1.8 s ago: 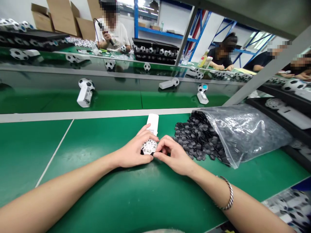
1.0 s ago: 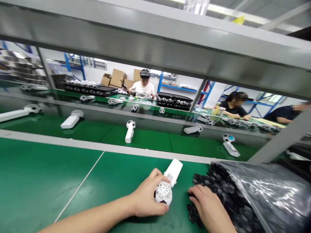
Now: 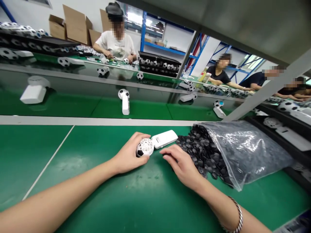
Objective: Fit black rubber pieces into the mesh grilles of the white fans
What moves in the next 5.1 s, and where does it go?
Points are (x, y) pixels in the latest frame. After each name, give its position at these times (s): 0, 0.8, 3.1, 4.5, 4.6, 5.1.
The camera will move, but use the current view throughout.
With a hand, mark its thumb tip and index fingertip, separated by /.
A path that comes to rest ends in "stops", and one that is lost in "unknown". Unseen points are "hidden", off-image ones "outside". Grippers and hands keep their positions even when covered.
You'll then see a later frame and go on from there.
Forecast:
white soccer-ball handheld fan: (155, 143) (153, 139) (165, 108) stops
white soccer-ball handheld fan: (35, 91) (35, 91) (106, 134) (148, 151) stops
black rubber piece: hidden hidden hidden (162, 150) (161, 151) (152, 158)
left hand: (145, 154)/(152, 137) (149, 153)/(151, 137) (98, 155)/(102, 130) (148, 157)/(152, 134) (149, 157)/(153, 135) (150, 159)/(153, 139)
right hand: (167, 155)/(162, 153) (154, 150)/(151, 149) (181, 156)/(179, 149) (167, 150)/(163, 149) (165, 152)/(161, 152) (155, 159)/(155, 158)

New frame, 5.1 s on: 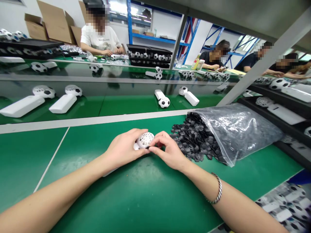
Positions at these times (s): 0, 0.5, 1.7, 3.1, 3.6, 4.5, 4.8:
white soccer-ball handheld fan: (142, 142) (142, 142) (139, 135) (139, 133) (138, 134) (145, 134) (145, 134)
black rubber piece: (148, 148) (148, 149) (138, 142) hidden hidden hidden hidden
left hand: (147, 149)/(148, 131) (147, 150)/(148, 132) (137, 145)/(151, 133) (146, 148)/(148, 132) (147, 153)/(147, 131) (144, 152)/(152, 135) (143, 152)/(151, 134)
right hand: (151, 148)/(151, 148) (152, 149)/(152, 149) (169, 136)/(169, 136) (147, 146)/(148, 134) (172, 125)/(171, 122) (164, 142)/(160, 142) (161, 138)/(157, 137)

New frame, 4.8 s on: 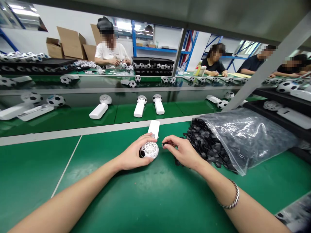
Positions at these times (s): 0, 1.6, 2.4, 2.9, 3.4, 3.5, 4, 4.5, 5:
white soccer-ball handheld fan: (151, 141) (151, 144) (151, 144) (154, 140) (156, 141) (156, 141) (156, 141) (156, 140) (148, 109)
white soccer-ball handheld fan: (101, 107) (126, 102) (94, 148) (90, 150) stops
black rubber piece: hidden hidden hidden (173, 140) (161, 148) (159, 149) (154, 151) (154, 149) hidden
left hand: (150, 159)/(157, 142) (135, 113)/(123, 104) (101, 162)/(98, 140) (151, 155)/(153, 138) (149, 157)/(154, 140) (149, 156)/(154, 139) (154, 152)/(153, 140) (153, 153)/(153, 141) (153, 113)/(144, 99)
right hand: (167, 145)/(163, 144) (183, 142)/(180, 143) (186, 140)/(183, 141) (178, 139)/(174, 138) (164, 148)/(159, 147) (162, 150)/(158, 151) (156, 149)/(157, 149) (155, 150)/(157, 150) (171, 140)/(170, 137)

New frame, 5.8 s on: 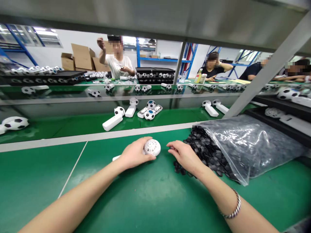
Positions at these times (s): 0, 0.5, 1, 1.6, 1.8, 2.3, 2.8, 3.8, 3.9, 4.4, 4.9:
white soccer-ball handheld fan: (147, 150) (151, 148) (152, 153) (156, 151) (156, 151) (152, 148) (148, 145) (146, 148) (147, 148) stops
black rubber piece: hidden hidden hidden hidden hidden hidden hidden (171, 146) (169, 146) (166, 152) (160, 156)
left hand: (155, 158)/(152, 138) (158, 156)/(155, 136) (161, 162)/(158, 139) (159, 160)/(159, 140) (159, 158)/(159, 141) unknown
right hand: (171, 150)/(167, 148) (170, 149)/(165, 150) (160, 157)/(159, 156) (160, 158)/(159, 143) (159, 157)/(159, 142) (180, 145)/(177, 145) (184, 143)/(180, 142) (173, 145)/(169, 143) (173, 146)/(166, 145) (170, 150)/(166, 150) (163, 156)/(162, 156)

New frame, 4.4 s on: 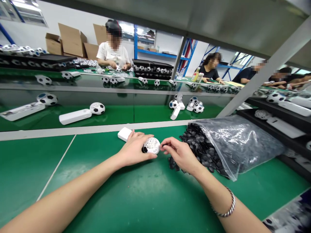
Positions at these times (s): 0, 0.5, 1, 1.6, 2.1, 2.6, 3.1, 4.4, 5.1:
black rubber piece: (162, 148) (156, 152) (154, 151) (153, 151) (153, 150) hidden hidden hidden hidden
right hand: (166, 146)/(161, 145) (159, 152)/(157, 152) (156, 152)/(158, 145) (156, 151)/(157, 150) (155, 151)/(159, 146) (166, 143)/(165, 142) (164, 145)/(161, 144) (156, 150)/(159, 147) (172, 148)/(170, 146)

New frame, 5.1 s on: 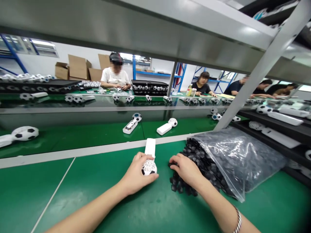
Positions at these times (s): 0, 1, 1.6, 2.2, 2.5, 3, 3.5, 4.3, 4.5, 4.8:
white soccer-ball handheld fan: (150, 159) (155, 160) (156, 162) (157, 161) (157, 162) (152, 153) (140, 149) (148, 162) stops
black rubber piece: hidden (165, 166) (156, 169) (153, 172) (152, 172) hidden hidden hidden hidden hidden
left hand: (155, 175)/(155, 159) (150, 175)/(153, 155) (149, 178)/(154, 157) (151, 176)/(153, 157) (153, 174)/(153, 158) (145, 156)/(146, 151) (134, 146)/(143, 148) (134, 144)/(148, 158) (132, 145)/(145, 150) (140, 155)/(145, 149)
right hand: (173, 165)/(171, 164) (167, 167)/(161, 166) (160, 170)/(156, 169) (156, 172)/(155, 173) (155, 172)/(155, 172) (157, 166)/(158, 167) (158, 173)/(159, 176) (161, 172)/(161, 156) stops

